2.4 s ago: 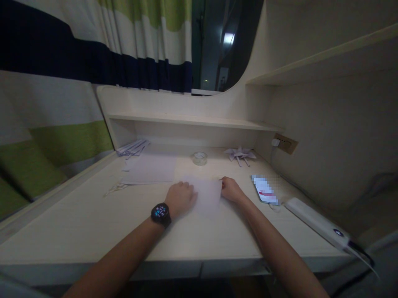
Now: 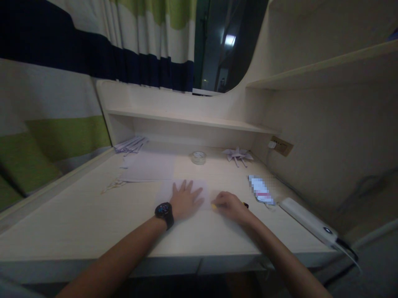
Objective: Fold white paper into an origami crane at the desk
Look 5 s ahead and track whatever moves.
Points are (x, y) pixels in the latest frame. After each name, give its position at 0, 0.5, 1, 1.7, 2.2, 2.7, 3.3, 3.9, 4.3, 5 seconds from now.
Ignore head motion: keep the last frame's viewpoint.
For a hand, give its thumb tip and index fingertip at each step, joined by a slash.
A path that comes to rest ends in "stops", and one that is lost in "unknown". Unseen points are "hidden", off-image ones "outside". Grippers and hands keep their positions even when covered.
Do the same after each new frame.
yellow utility knife: (216, 205) (216, 205) (215, 205) (221, 209) (221, 205) (231, 192) (236, 186) (231, 191) (231, 191) (223, 198)
white paper sheet: (190, 195) (188, 196) (188, 196) (188, 197) (193, 196) (193, 193) (199, 182) (200, 198) (193, 195) (183, 196)
left hand: (203, 199)/(202, 189) (203, 199)/(203, 188) (203, 200)/(203, 189) (203, 200)/(202, 189) (194, 211)/(191, 207) (191, 202)/(187, 208) (181, 171)/(185, 172) (204, 209)/(201, 195) (210, 219)/(206, 216) (203, 194)/(201, 202)
right hand: (216, 209)/(211, 207) (214, 208)/(210, 204) (213, 208)/(210, 204) (219, 212)/(215, 210) (220, 206)/(217, 204) (230, 192)/(227, 187) (236, 187)/(234, 181) (231, 193)/(228, 189) (231, 193)/(229, 189) (223, 200)/(222, 200)

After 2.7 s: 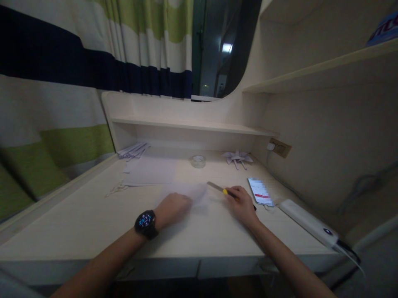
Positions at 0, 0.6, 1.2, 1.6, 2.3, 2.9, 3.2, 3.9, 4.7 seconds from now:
yellow utility knife: (229, 194) (234, 188) (230, 194) (230, 194) (222, 201) (220, 203) (218, 205) (219, 217) (219, 216)
white paper sheet: (192, 195) (196, 185) (198, 200) (192, 197) (182, 199) (194, 205) (190, 206) stops
left hand: (190, 205)/(186, 211) (179, 174)/(184, 175) (202, 211)/(199, 197) (209, 222)/(205, 219) (202, 196)/(200, 204) (205, 203)/(210, 195) (202, 198)/(202, 189) (206, 203)/(205, 192) (207, 213)/(210, 200)
right hand: (228, 194)/(225, 189) (234, 189)/(232, 184) (230, 195)/(227, 191) (230, 195)/(228, 192) (222, 203)/(221, 202) (220, 203)/(218, 202) (218, 206)/(216, 205) (220, 218)/(215, 215) (218, 218)/(215, 215)

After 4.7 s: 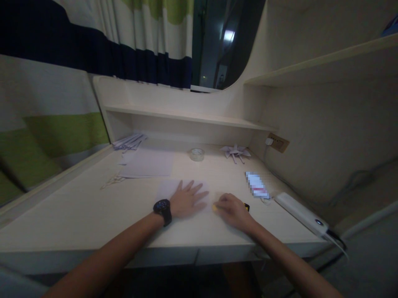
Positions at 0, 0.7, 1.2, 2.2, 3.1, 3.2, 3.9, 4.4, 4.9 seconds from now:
yellow utility knife: (217, 208) (218, 208) (221, 208) (217, 208) (247, 213) (247, 213) (228, 210) (215, 208) (213, 212)
right hand: (217, 210)/(213, 207) (217, 211)/(214, 209) (221, 211)/(216, 208) (215, 208)/(215, 207) (221, 207)/(214, 204) (221, 208)/(214, 205) (219, 209)/(215, 205) (214, 209)/(212, 213) (212, 210)/(210, 215)

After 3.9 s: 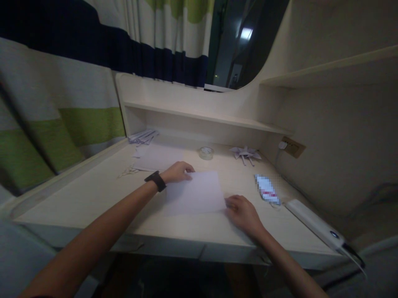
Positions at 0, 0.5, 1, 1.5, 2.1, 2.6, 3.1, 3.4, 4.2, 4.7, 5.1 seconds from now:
yellow utility knife: (236, 211) (223, 208) (221, 211) (217, 212) (218, 211) stops
left hand: (191, 178)/(194, 174) (192, 179)/(195, 174) (192, 181)/(195, 175) (199, 197)/(205, 187) unknown
right hand: (227, 209)/(223, 205) (222, 208)/(220, 212) (220, 209)/(218, 214) (218, 212)/(217, 215) (218, 213)/(216, 216) (218, 213)/(217, 217) (218, 209)/(213, 212) (218, 210)/(212, 212) (219, 214)/(218, 218) stops

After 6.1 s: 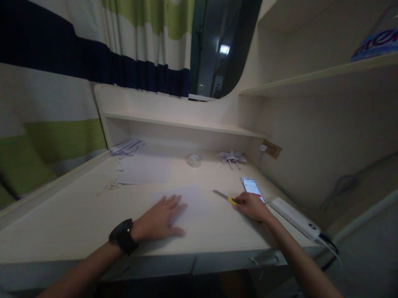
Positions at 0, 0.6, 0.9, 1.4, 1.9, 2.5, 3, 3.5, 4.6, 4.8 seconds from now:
yellow utility knife: (234, 201) (228, 184) (227, 177) (230, 188) stops
white paper sheet: (185, 206) (184, 207) (184, 208) (182, 208) (181, 208) (180, 209) (186, 204) (179, 217) (186, 180) (199, 175)
white paper sheet: hidden hidden hidden hidden hidden hidden hidden hidden (171, 184) (163, 178)
left hand: (181, 233)/(187, 205) (181, 231)/(188, 213) (181, 231)/(188, 216) (179, 231)/(186, 219) (187, 229)/(190, 220) (187, 229)/(188, 219) (186, 222)/(186, 204) (179, 190)/(176, 196) (171, 171)/(168, 177) (159, 167)/(156, 171)
right hand: (234, 205)/(235, 205) (225, 184)/(230, 186) (221, 182)/(221, 185) (200, 188)/(201, 193) (192, 185)/(197, 190) (191, 187)/(195, 193) (193, 192)/(191, 181) (193, 182)/(193, 183) (202, 175)/(204, 181) (214, 171)/(213, 175)

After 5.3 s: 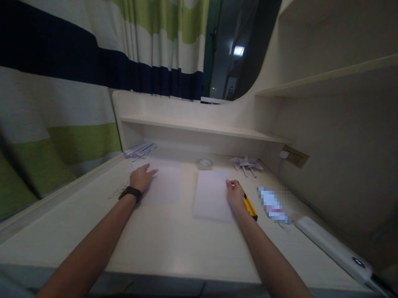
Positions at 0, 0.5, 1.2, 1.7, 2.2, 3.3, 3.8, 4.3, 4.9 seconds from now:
white paper sheet: (213, 195) (215, 188) (204, 181) (204, 184) (213, 191) (213, 199) (213, 198) (196, 197) (201, 211)
white paper sheet: (161, 185) (158, 177) stops
left hand: (157, 169)/(150, 166) (206, 187)/(204, 179) (194, 179)/(190, 176) (194, 180)/(192, 175) (184, 166)/(190, 179) (189, 186)/(183, 192) (188, 182)/(189, 177) unknown
right hand: (228, 181)/(228, 184) (233, 177)/(230, 179) (226, 178)/(223, 181) (222, 185)/(219, 177) (225, 184)/(222, 185) (222, 193)/(218, 191) (223, 193)/(218, 185) (213, 199)/(203, 191) (204, 196)/(206, 187)

